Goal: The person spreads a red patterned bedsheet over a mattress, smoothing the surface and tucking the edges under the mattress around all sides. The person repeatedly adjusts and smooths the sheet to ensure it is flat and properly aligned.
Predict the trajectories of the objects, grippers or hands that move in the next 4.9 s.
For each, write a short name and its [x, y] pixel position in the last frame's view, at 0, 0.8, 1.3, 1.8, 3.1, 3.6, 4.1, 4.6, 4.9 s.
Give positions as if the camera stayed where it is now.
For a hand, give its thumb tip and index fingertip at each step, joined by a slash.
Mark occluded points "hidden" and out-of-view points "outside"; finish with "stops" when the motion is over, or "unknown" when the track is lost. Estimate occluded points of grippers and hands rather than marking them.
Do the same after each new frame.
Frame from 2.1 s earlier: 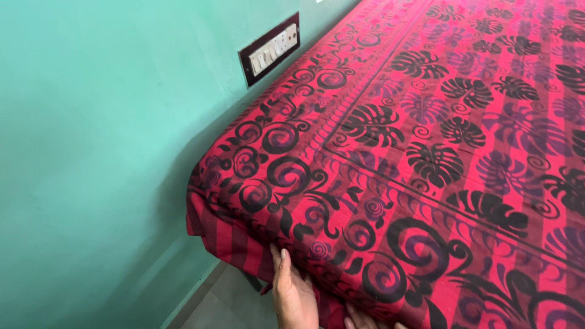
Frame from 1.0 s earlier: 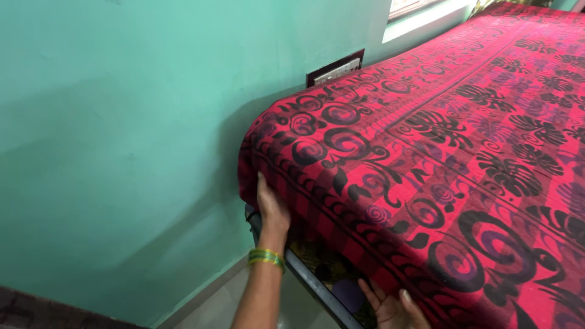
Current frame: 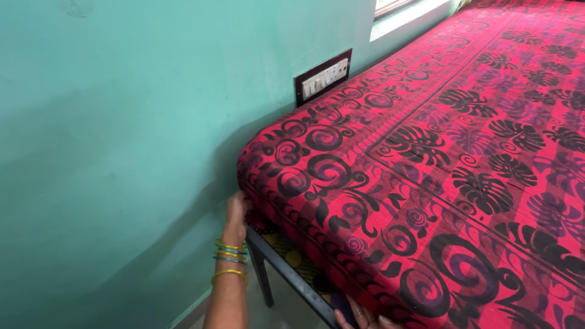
red patterned bedsheet: [452, 151] [554, 197] [568, 192] outside [576, 177] outside outside outside outside
left hand: [243, 189]/[253, 187] [287, 161]/[285, 155] [515, 217]/[523, 190] [507, 220]/[516, 196] [513, 239]/[516, 210] [494, 245]/[502, 219] [552, 272]/[554, 253] outside outside
right hand: [377, 307]/[365, 286] outside [524, 231]/[531, 203] [524, 230]/[533, 203] [535, 243]/[538, 214] [529, 249]/[535, 219] outside outside outside

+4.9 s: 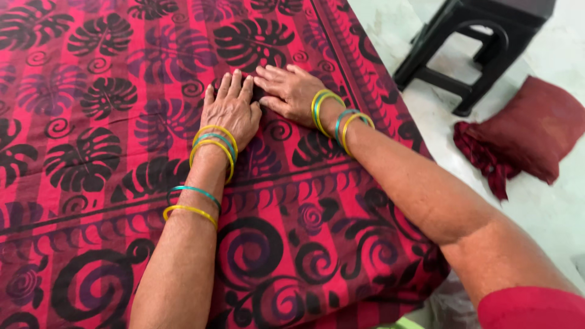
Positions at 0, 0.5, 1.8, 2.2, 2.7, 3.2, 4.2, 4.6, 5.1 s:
red patterned bedsheet: [174, 128] [178, 131] [115, 205] [79, 226] [100, 189] [121, 139] [148, 95] [156, 94] [156, 81]
left hand: [255, 107]/[247, 78] [260, 114]/[254, 83] outside outside/[272, 316] [311, 201]/[301, 166] [318, 184]/[306, 151] [301, 82]/[280, 57] [297, 85]/[272, 59] [293, 76]/[268, 53]
right hand: [266, 105]/[257, 81] [267, 99]/[257, 78] outside outside [362, 239]/[352, 209] [308, 170]/[293, 164] [297, 71]/[286, 54] [276, 63]/[265, 37] [279, 58]/[268, 30]

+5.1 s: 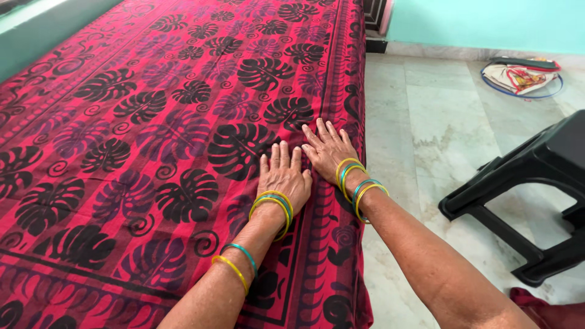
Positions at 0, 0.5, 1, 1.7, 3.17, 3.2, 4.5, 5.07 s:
red patterned bedsheet: [192, 142] [127, 164] [153, 170] [169, 165] [166, 171] [166, 170] [206, 209] [213, 211]
left hand: [309, 174]/[295, 146] [311, 196]/[295, 164] [291, 182]/[272, 157] [300, 182]/[280, 157] [271, 182]/[244, 162] [271, 181]/[244, 161] [366, 265]/[335, 226] [376, 318]/[351, 313]
right hand: [306, 151]/[306, 125] [298, 149]/[292, 129] [292, 157]/[285, 139] [285, 148]/[273, 129] [278, 158]/[260, 148] [278, 159]/[260, 147] [278, 175]/[260, 173] [367, 277]/[349, 272]

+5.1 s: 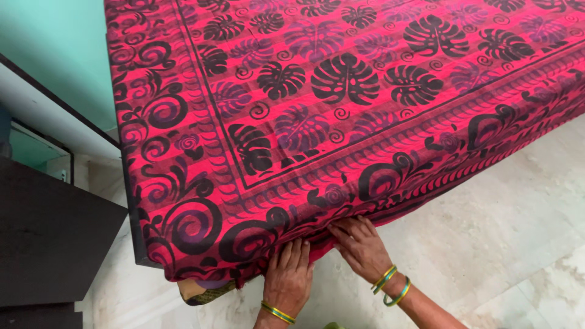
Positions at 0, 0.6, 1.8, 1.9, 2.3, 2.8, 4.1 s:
red patterned bedsheet: [302, 101] [297, 79] [331, 78] [330, 82] [341, 71] [373, 66] [400, 143]
left hand: [313, 266]/[304, 243] [313, 262]/[298, 235] [286, 255]/[294, 234] [304, 249]/[309, 232] [429, 246]/[443, 217] [428, 208]/[444, 187] [432, 216]/[441, 199]
right hand: [338, 246]/[330, 226] [360, 222]/[343, 207] [369, 208]/[350, 195] [373, 214]/[354, 204] [456, 200]/[436, 185] [447, 193]/[425, 176] [458, 192]/[439, 175]

